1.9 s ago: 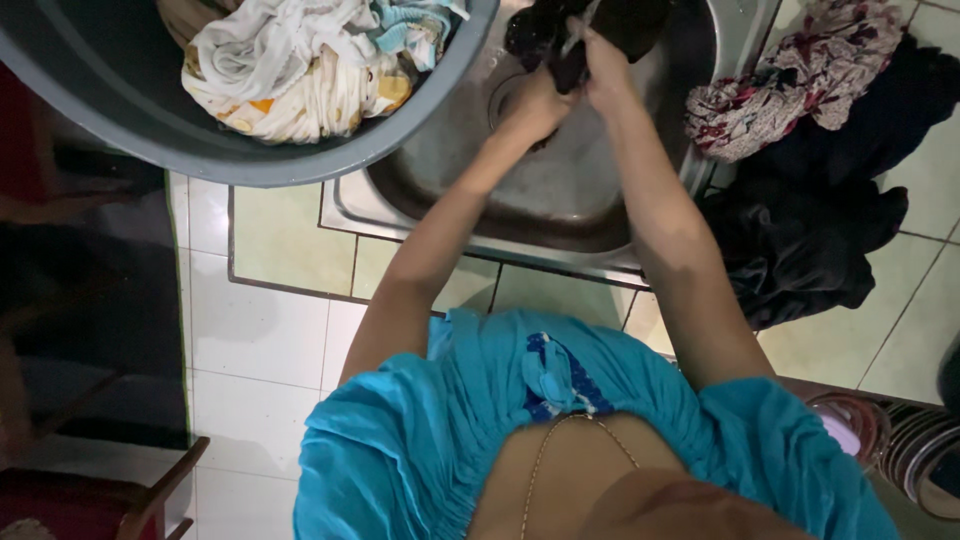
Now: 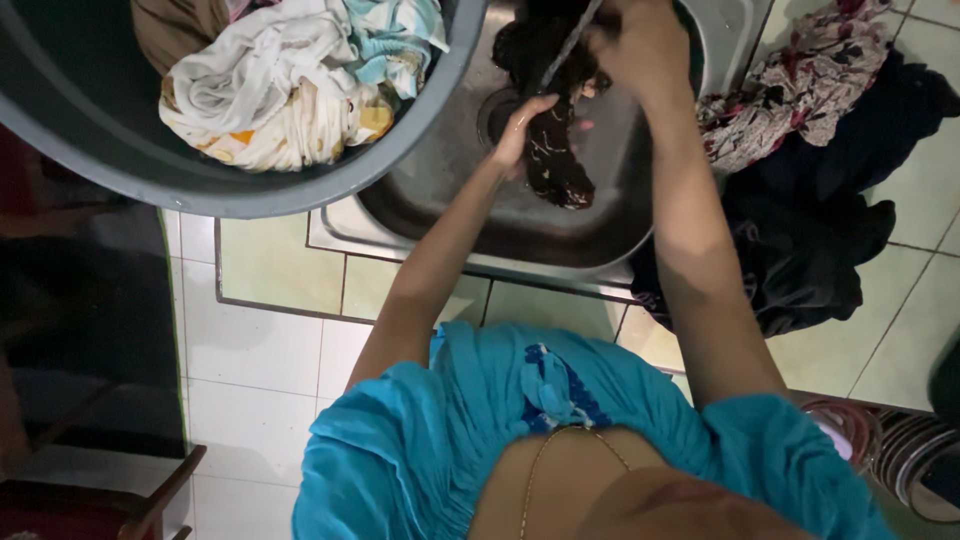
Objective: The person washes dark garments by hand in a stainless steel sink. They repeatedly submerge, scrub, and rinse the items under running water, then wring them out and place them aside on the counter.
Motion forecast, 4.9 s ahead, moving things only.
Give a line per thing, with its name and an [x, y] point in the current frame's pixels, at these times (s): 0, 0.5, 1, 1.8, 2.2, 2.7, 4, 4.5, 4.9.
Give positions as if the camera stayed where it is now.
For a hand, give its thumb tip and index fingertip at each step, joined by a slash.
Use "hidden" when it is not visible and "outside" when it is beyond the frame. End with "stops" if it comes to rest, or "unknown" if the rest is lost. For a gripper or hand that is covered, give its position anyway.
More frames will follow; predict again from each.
dark brown patterned garment: [552, 105] [558, 100] [557, 90] [576, 106] [588, 125] [572, 148] [583, 163] [584, 135] [574, 125]
left hand: [547, 99]/[577, 106] [556, 113]/[578, 124] [570, 119]/[578, 126] [562, 129]/[567, 124] [555, 146]/[595, 167] [560, 171]/[592, 181] [604, 209]/[595, 188] [615, 225]/[595, 173] [554, 157]/[580, 136]

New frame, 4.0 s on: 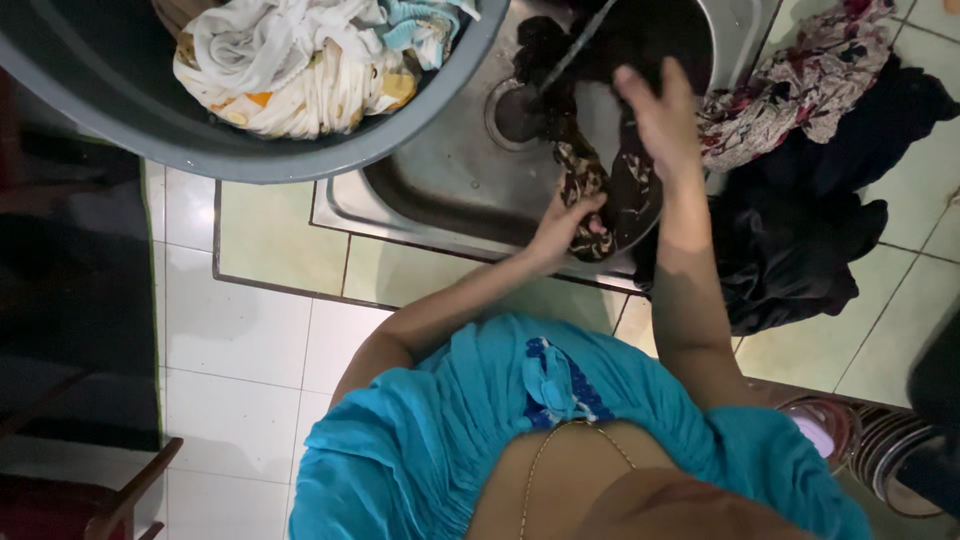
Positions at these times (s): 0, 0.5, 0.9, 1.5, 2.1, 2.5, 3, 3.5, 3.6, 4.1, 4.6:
dark brown patterned garment: [582, 150] [584, 121] [575, 110] [588, 66] [570, 45] [554, 44] [543, 41] [550, 46] [555, 45] [559, 50] [572, 58]
left hand: [601, 198]/[592, 176] [611, 215]/[593, 161] [554, 142]/[580, 122] [555, 23]/[616, 16] [622, 63]/[637, 56] [627, 64]/[633, 65] [616, 70]/[619, 65] [581, 95]/[585, 76] [561, 101]/[569, 85] [507, 66]/[568, 36] [514, 35]/[554, 15]
right hand: [616, 76]/[629, 55] [570, 161]/[592, 103] [580, 100]/[617, 37] [594, 100]/[621, 11] [585, 96]/outside [570, 83]/outside [560, 65]/outside [576, 57]/outside [579, 46]/outside [581, 70]/[589, 8] [609, 68]/[621, 25]

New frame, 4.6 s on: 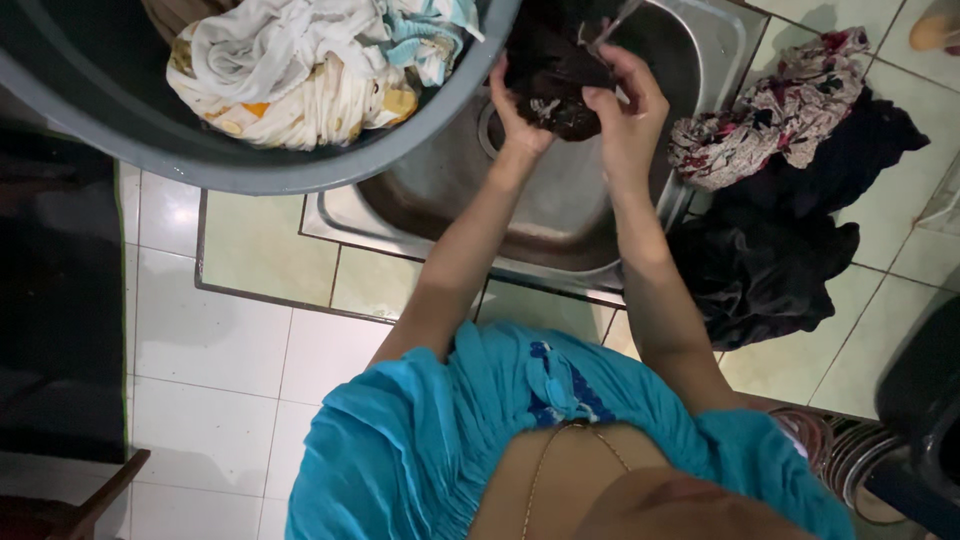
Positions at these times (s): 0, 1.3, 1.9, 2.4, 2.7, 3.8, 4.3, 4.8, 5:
dark brown patterned garment: [558, 83] [561, 87] [559, 83] [558, 95] [552, 99] [563, 145] [558, 143] [544, 144] [543, 148]
left hand: [502, 59]/[540, 42] [531, 74]/[543, 66] [540, 90]/[553, 88] [542, 88]/[556, 90] [544, 84]/[561, 84] [542, 107]/[576, 117] [539, 112]/[561, 108] [512, 90]/[524, 94] [513, 92]/[525, 93]
right hand: [593, 92]/[604, 53] [551, 155]/[616, 83] [544, 146]/[578, 83] [555, 154]/[548, 119] [583, 123]/[554, 111] [605, 71]/[580, 60] [585, 83]/[610, 40] [543, 103]/[584, 46] [559, 84]/[588, 60]

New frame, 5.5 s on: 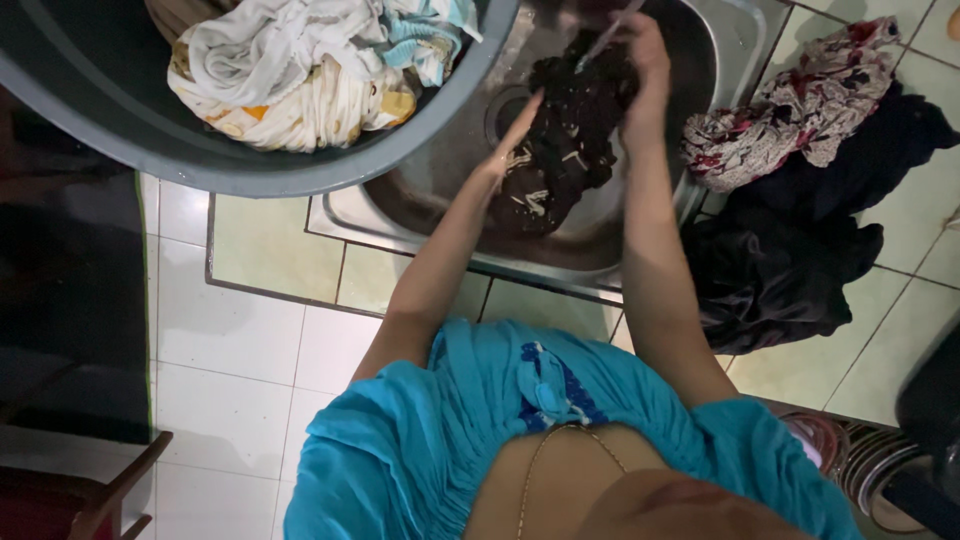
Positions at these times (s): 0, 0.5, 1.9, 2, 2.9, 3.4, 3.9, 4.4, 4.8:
dark brown patterned garment: [564, 138] [573, 140] [562, 148] [560, 147] [573, 108] [574, 112] [564, 92] [549, 92] [564, 92]
left hand: [544, 110]/[549, 83] [552, 108]/[579, 91] [562, 118]/[582, 116] [555, 122]/[579, 114] [591, 142]/[585, 95] [586, 153]/[569, 81] [567, 135]/[547, 81] [540, 112]/[540, 91] [551, 131]/[544, 91]
right hand: [645, 32]/[620, 19] [624, 61]/[550, 66] [579, 60]/[587, 44] [572, 61]/[585, 44] [573, 87]/[579, 52] [573, 114]/[570, 81] [618, 54]/[592, 53] [599, 103]/[601, 85] [631, 46]/[608, 30]

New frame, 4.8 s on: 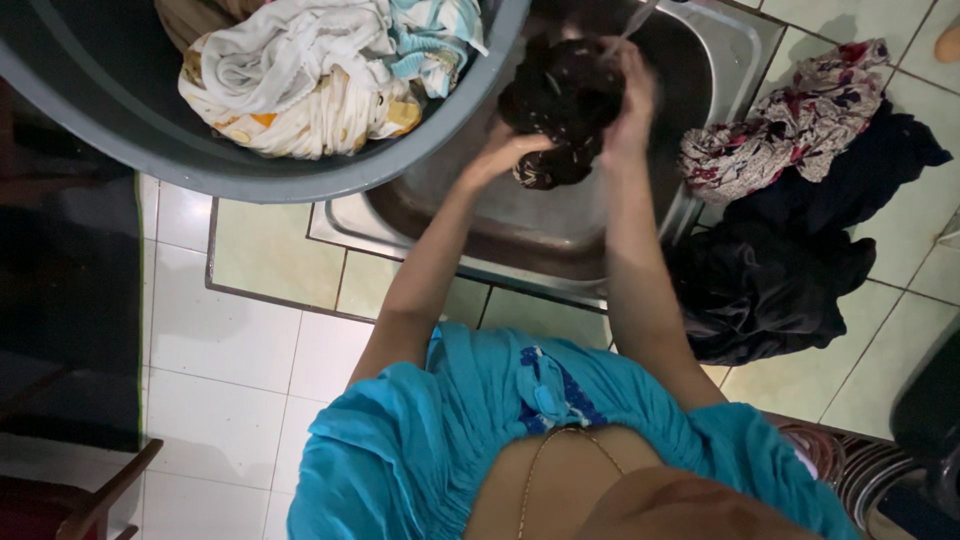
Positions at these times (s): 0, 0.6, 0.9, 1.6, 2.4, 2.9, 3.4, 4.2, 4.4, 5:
dark brown patterned garment: [561, 105] [577, 118] [575, 121] [562, 94] [562, 96] [580, 98] [591, 76] [578, 128] [580, 158] [570, 188]
left hand: [548, 143]/[542, 105] [563, 165]/[550, 95] [561, 164]/[554, 90] [568, 134]/[557, 89] [510, 60]/[544, 45] [519, 40]/[551, 28] [526, 48]/[540, 34] [574, 151]/[549, 110] [582, 205]/[562, 157] [561, 265]/[573, 236]
right hand: [627, 62]/[604, 47] [642, 78]/[618, 56] [645, 73]/[614, 53] [535, 115]/[569, 68] [537, 134]/[569, 100] [568, 130]/[607, 98] [664, 75]/[673, 50] [637, 90]/[614, 98] [621, 109]/[599, 110] [571, 145]/[560, 150]

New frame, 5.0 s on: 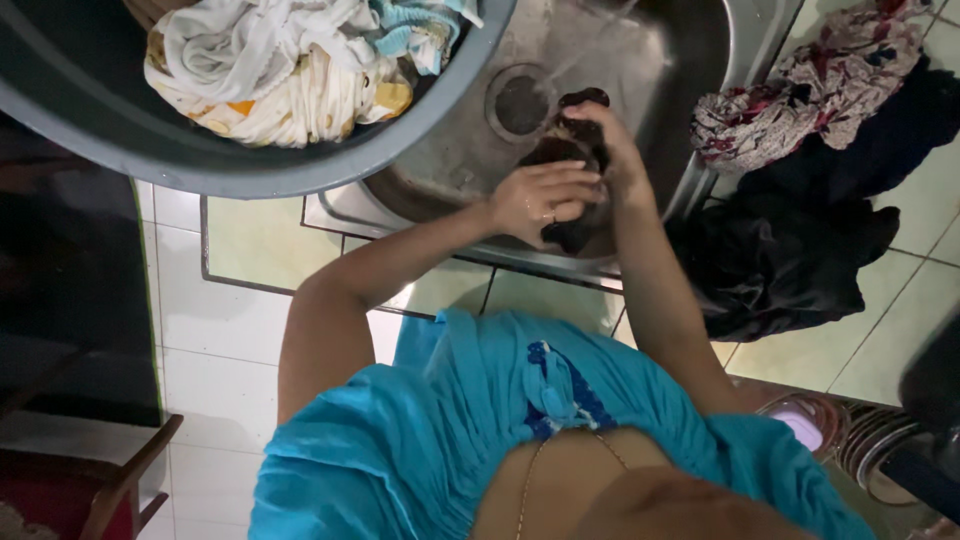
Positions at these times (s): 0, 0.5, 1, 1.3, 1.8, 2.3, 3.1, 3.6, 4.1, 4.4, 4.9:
dark brown patterned garment: [574, 156] [567, 159] [557, 163] [553, 164] [554, 159] [561, 142] [571, 49] [593, 29] [589, 26] [580, 31] [562, 43]
left hand: [564, 240]/[576, 209] [559, 238]/[590, 219] [554, 230]/[597, 221] [552, 229]/[597, 220] [553, 226]/[590, 219] [547, 218]/[587, 205] [487, 29]/[492, 6] [502, 33]/[535, 22] [497, 15]/outside [488, 11]/outside [498, 8]/outside
right hand: [576, 109]/[564, 114] [544, 124]/[545, 125] [533, 135]/[549, 124] [536, 138]/[547, 120] [535, 132]/[545, 114] [547, 104]/[557, 93] [642, 19]/[633, 8] [660, 19]/outside [665, 31]/outside [655, 37]/outside [623, 35]/[636, 13]

